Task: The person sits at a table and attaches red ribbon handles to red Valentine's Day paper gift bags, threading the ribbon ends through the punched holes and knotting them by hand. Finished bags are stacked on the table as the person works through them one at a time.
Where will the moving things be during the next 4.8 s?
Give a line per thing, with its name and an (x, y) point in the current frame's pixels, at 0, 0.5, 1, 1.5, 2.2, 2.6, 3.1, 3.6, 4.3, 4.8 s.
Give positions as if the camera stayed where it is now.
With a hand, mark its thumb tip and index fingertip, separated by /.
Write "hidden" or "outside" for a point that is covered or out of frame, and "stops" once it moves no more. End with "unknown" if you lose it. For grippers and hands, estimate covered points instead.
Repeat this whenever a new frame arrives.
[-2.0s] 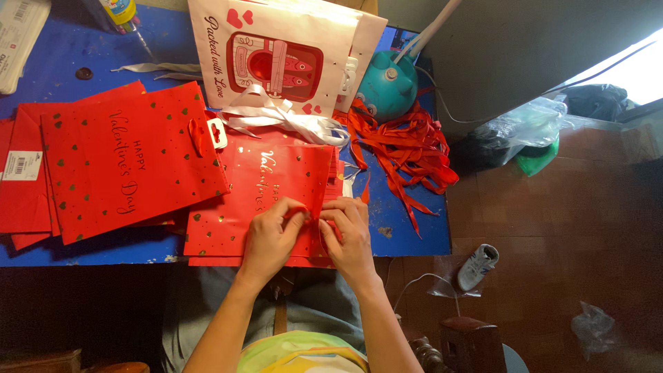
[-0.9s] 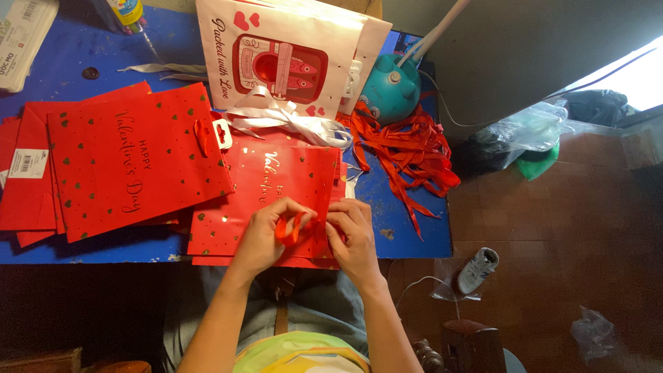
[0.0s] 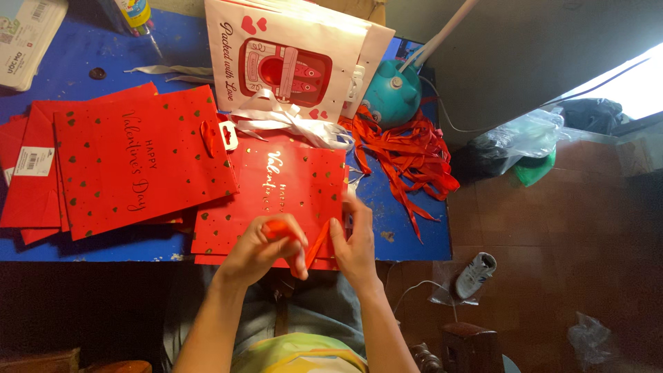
red ribbon handle: (300, 243) (266, 226) (275, 219) (325, 246) (320, 251) (317, 244) (308, 236) stops
left hand: (299, 241)/(301, 243) (230, 219)/(236, 211) (260, 228)/(266, 208) (319, 200)/(323, 194) (317, 195)/(318, 191) (324, 189)/(325, 186) (319, 190)/(316, 193) (328, 202)/(312, 193) (322, 197)/(311, 201) (322, 196)/(310, 201)
right hand: (335, 221)/(345, 198) (336, 234)/(318, 231) (336, 237)/(317, 232) (338, 237)/(323, 214) (330, 243)/(314, 223) (332, 240)/(320, 215) (330, 201)/(331, 192) (330, 205)/(328, 195) (335, 197)/(335, 194) (331, 200)/(336, 190)

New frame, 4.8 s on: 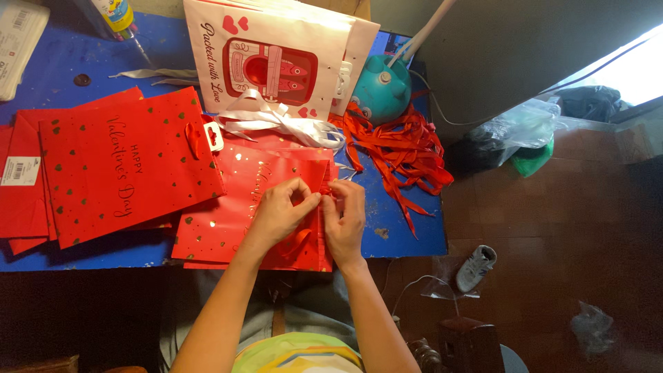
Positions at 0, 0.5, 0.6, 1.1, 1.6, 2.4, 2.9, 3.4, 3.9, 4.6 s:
red ribbon handle: (301, 236) (302, 217) (302, 216) (329, 206) (330, 206) (328, 206) (330, 206) (329, 199) (309, 199) (307, 201)
left hand: (317, 195)/(305, 200) (317, 196)/(304, 201) (317, 196)/(304, 201) (316, 198)/(304, 202) (316, 198)/(304, 201) (317, 197)/(306, 200) (318, 197)/(307, 183) (321, 199)/(307, 183) (308, 198)/(296, 172) (308, 212)/(296, 188)
right hand: (326, 198)/(330, 188) (321, 203)/(325, 191) (323, 199)/(325, 192) (326, 197)/(328, 190) (321, 202)/(326, 190) (321, 200)/(323, 192) (321, 200)/(324, 194) (340, 200)/(339, 199) (343, 205)/(329, 180) (316, 207)/(303, 196)

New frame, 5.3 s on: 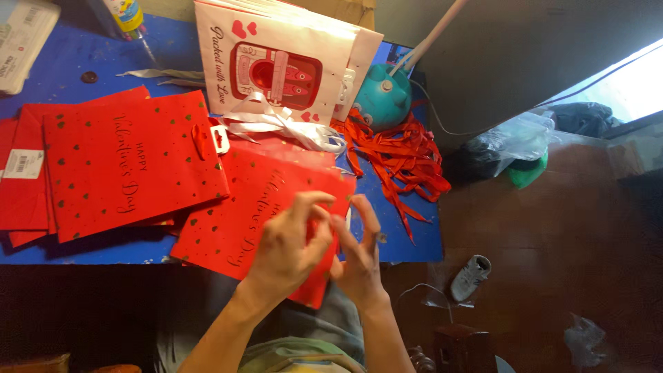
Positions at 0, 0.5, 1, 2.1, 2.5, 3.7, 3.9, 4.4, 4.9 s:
red Valentine's Day gift bag: (264, 223) (266, 217) (302, 211) (256, 206) stops
red ribbon handle: hidden hidden hidden (400, 216) (327, 220) (315, 219) (301, 208) (286, 206) (282, 200)
stack of red Valentine's gift bags: (135, 166) (83, 167) (69, 166) stops
left hand: (320, 221)/(322, 198) (240, 178)/(225, 154) (87, 276)/(117, 243) (319, 217)/(309, 204) (306, 222)/(301, 217) (307, 218)/(304, 217) (294, 201)/(294, 199) (298, 201)/(297, 203) (297, 203)/(295, 206)
right hand: (334, 243)/(335, 216) (337, 222)/(336, 213) (378, 204)/(380, 204) (404, 232)/(412, 229) (357, 217)/(348, 210) (321, 224)/(323, 214) (323, 223)/(324, 214) (323, 224)/(322, 218) (323, 225)/(322, 219)

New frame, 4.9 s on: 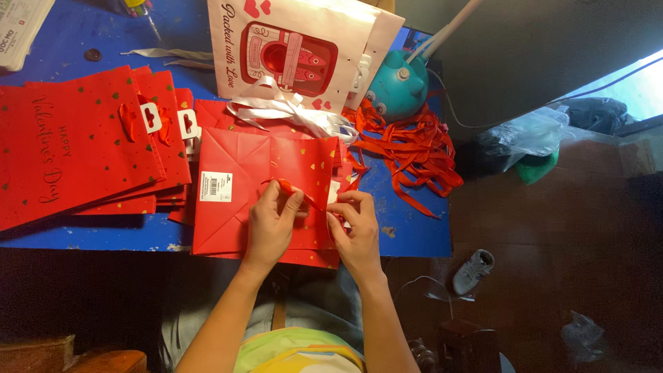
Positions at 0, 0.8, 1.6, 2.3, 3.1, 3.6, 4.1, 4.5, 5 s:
red Valentine's Day gift bag: (265, 193) (265, 193) (266, 192) (269, 191) (264, 200) (262, 203) (257, 208) stops
red ribbon handle: (289, 189) (292, 192) (267, 190) (230, 212) (303, 201) (305, 193) (302, 205) (305, 197) (319, 193)
left hand: (304, 192)/(302, 195) (314, 207)/(312, 202) (289, 193)/(298, 195) (188, 186)/(211, 168) (310, 187)/(309, 194) (318, 184)/(310, 191) (317, 187)/(308, 186) (325, 192)/(307, 186) (322, 190)/(307, 192)
right hand: (329, 216)/(328, 210) (328, 217)/(329, 208) (335, 214)/(334, 203) (337, 206)/(341, 189) (337, 215)/(336, 200) (335, 224)/(332, 204) (330, 202)/(329, 193) (325, 202)/(324, 194) (327, 198)/(330, 185)

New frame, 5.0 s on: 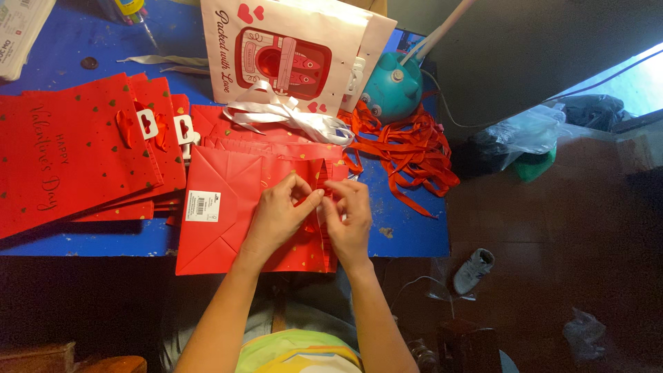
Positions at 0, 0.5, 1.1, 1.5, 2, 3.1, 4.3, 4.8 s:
red Valentine's Day gift bag: (255, 212) (251, 212) (250, 214) (249, 213) (249, 212) (250, 212) (252, 222) (287, 213)
red ribbon handle: (317, 195) (330, 195) (325, 200) (323, 203) (323, 201) (335, 195) (314, 207) (163, 115)
left hand: (320, 192)/(306, 195) (321, 198)/(307, 198) (318, 199)/(307, 201) (317, 198)/(307, 201) (316, 195)/(305, 193) (316, 195)/(304, 199) (317, 206)/(299, 220) (307, 253)/(297, 240)
right hand: (325, 200)/(328, 187) (336, 196)/(337, 185) (331, 201)/(330, 196) (318, 206)/(322, 197) (321, 203)/(323, 196) (352, 194)/(348, 190) (335, 229)/(357, 191) (340, 222)/(346, 197)

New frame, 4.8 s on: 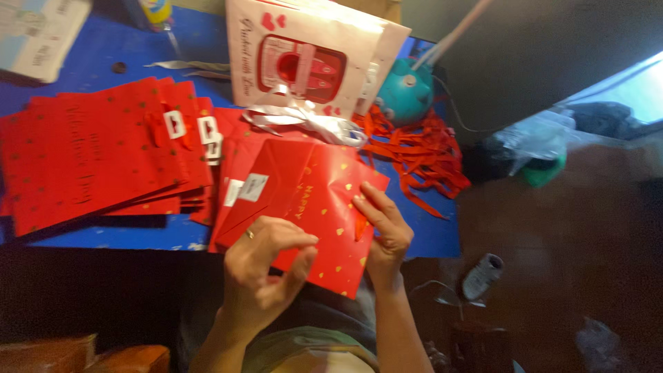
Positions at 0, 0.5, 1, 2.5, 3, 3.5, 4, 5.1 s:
red Valentine's Day gift bag: (300, 212) (168, 159) (126, 145) stops
red ribbon handle: hidden hidden hidden (347, 198) (336, 202) (358, 250) (383, 232) (327, 245)
red Valentine's Day gift bag: (240, 186) (240, 186) (288, 203) (279, 199) stops
left hand: (323, 250)/(313, 237) (227, 210)/(243, 187) (315, 216)/(309, 188) (356, 210)/(354, 205) (298, 179)/(308, 177) (352, 216)/(359, 237) (352, 242)/(339, 214) (326, 217)/(326, 213)
right hand: (351, 223)/(358, 197) (282, 195)/(294, 153) (330, 202)/(325, 190) (356, 220)/(360, 214) (372, 220)/(372, 216) (363, 229)/(359, 219) (418, 210)/(423, 205) (330, 229)/(333, 222)

